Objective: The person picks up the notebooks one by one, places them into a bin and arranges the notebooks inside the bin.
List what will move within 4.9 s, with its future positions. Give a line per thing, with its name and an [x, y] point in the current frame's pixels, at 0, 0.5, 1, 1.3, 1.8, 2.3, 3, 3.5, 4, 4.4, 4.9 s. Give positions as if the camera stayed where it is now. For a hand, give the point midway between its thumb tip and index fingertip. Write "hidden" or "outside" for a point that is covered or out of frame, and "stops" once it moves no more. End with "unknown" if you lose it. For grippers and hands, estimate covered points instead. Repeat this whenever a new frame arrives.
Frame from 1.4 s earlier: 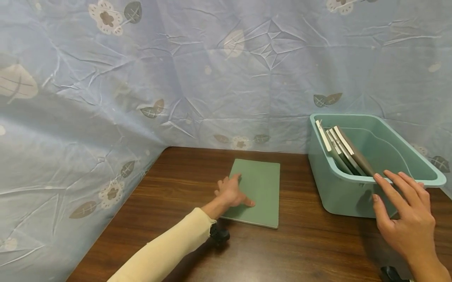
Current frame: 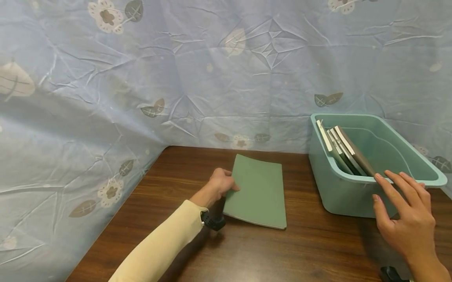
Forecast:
green notebook: [257, 190] [265, 189] [274, 167] [276, 153] [271, 140] [271, 125] [279, 102] [290, 97] [311, 101] [330, 104] [342, 118]
left hand: [229, 180] [238, 175] [247, 157] [244, 147] [243, 137] [244, 123] [249, 103] [259, 98] [277, 101] [295, 104] [308, 112]

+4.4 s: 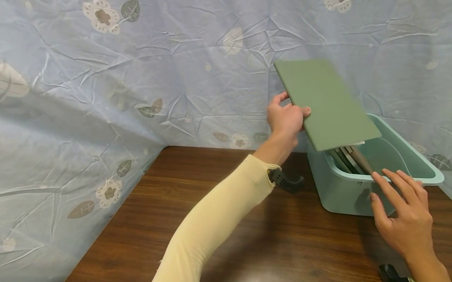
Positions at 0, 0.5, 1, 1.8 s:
green notebook: [326, 103] [338, 117] [340, 129] [356, 147]
left hand: [291, 103] [305, 111] [306, 115] [307, 101]

